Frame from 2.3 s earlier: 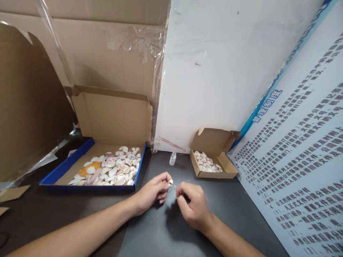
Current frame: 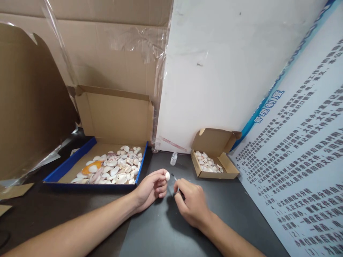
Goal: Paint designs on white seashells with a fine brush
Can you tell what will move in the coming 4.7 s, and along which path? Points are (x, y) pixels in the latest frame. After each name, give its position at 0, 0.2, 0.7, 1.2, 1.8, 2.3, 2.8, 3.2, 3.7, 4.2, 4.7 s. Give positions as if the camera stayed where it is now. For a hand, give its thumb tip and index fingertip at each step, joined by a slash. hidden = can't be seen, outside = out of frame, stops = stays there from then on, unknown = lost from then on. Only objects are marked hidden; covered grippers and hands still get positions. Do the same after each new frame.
small white seashell: (168, 176) (168, 176) (167, 175) (169, 175) (169, 176) (169, 176) (172, 192) hidden hidden hidden hidden
fine brush with black handle: (178, 186) (177, 188) (178, 186) (178, 187) (176, 191) (175, 190) (178, 193) (177, 194) (176, 192) (176, 190) (175, 187)
left hand: (168, 179)/(166, 179) (168, 179)/(166, 179) (168, 179)/(165, 179) (169, 178)/(166, 178) (170, 178)/(167, 179) (170, 177)/(166, 179) (169, 193)/(170, 192) (208, 174)/(207, 180) (211, 167)/(211, 164) (191, 183)/(189, 186) (126, 169)/(127, 168)

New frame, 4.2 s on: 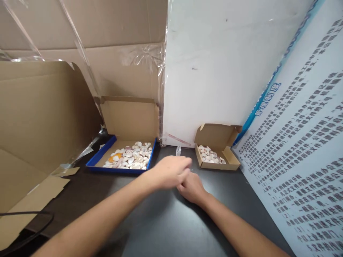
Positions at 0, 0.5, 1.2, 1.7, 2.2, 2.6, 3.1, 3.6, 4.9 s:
fine brush with black handle: (180, 176) (179, 174) (183, 172) (183, 170) (184, 169) (186, 166) (184, 143) (184, 145) hidden
left hand: (189, 168)/(188, 170) (140, 159)/(141, 159) (170, 161)/(171, 165) (172, 164)/(174, 166) (171, 164)/(176, 161) (171, 154)/(174, 150) (179, 155)/(178, 147) (182, 155)/(182, 153) (183, 157)/(185, 153)

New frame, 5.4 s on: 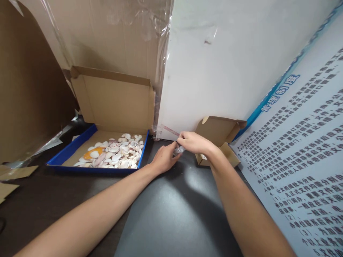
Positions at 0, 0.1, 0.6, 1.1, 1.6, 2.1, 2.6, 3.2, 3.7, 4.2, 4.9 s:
fine brush with black handle: hidden hidden hidden hidden (185, 143) (186, 142) (186, 143) (184, 142) (189, 148) (195, 155) (182, 178)
left hand: (180, 154)/(179, 151) (180, 154)/(179, 150) (179, 154)/(178, 151) (179, 154)/(176, 153) (179, 154)/(176, 152) (179, 153)/(176, 152) (179, 153)/(176, 152) (179, 154)/(175, 153) (177, 153)/(175, 152) (168, 163)/(170, 156) (174, 175)/(170, 175)
right hand: (179, 141)/(181, 145) (179, 140)/(180, 145) (179, 140)/(181, 145) (183, 136)/(185, 140) (183, 135)/(185, 141) (185, 137)/(186, 141) (183, 139)/(183, 144) (182, 138)/(181, 142) (191, 133)/(191, 138) (195, 160)/(194, 166) (182, 185)/(182, 192)

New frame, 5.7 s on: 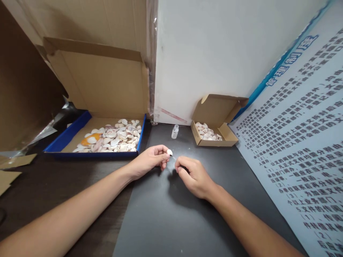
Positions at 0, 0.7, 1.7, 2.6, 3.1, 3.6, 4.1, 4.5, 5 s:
small white seashell: (169, 152) (170, 153) (168, 155) (170, 156) (169, 156) (171, 158) stops
left hand: (173, 156)/(170, 156) (173, 155)/(170, 156) (171, 155)/(168, 157) (173, 156)/(169, 160) (172, 157)/(168, 159) (174, 159)/(169, 161) stops
right hand: (179, 169)/(179, 175) (181, 167)/(180, 173) (179, 169)/(178, 175) (183, 167)/(184, 173) (181, 168)/(181, 175) (183, 167)/(181, 174) (184, 167)/(182, 174) stops

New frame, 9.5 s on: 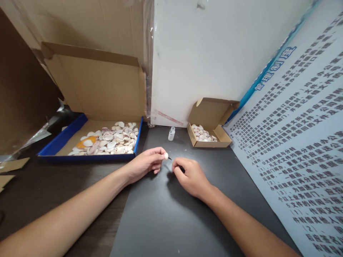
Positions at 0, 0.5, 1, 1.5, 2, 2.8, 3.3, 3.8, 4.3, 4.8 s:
fine brush with black handle: (175, 162) (175, 163) (173, 164) (173, 164) (178, 159) (176, 160) (176, 161) (174, 163) (180, 157) (180, 158)
right hand: (177, 169)/(175, 175) (177, 169)/(175, 175) (176, 170)/(174, 176) (176, 171)/(173, 178) (180, 167)/(176, 172) (177, 165)/(176, 173) (177, 167)/(177, 174) (174, 169)/(175, 177) (169, 166)/(170, 164) (172, 164)/(172, 168)

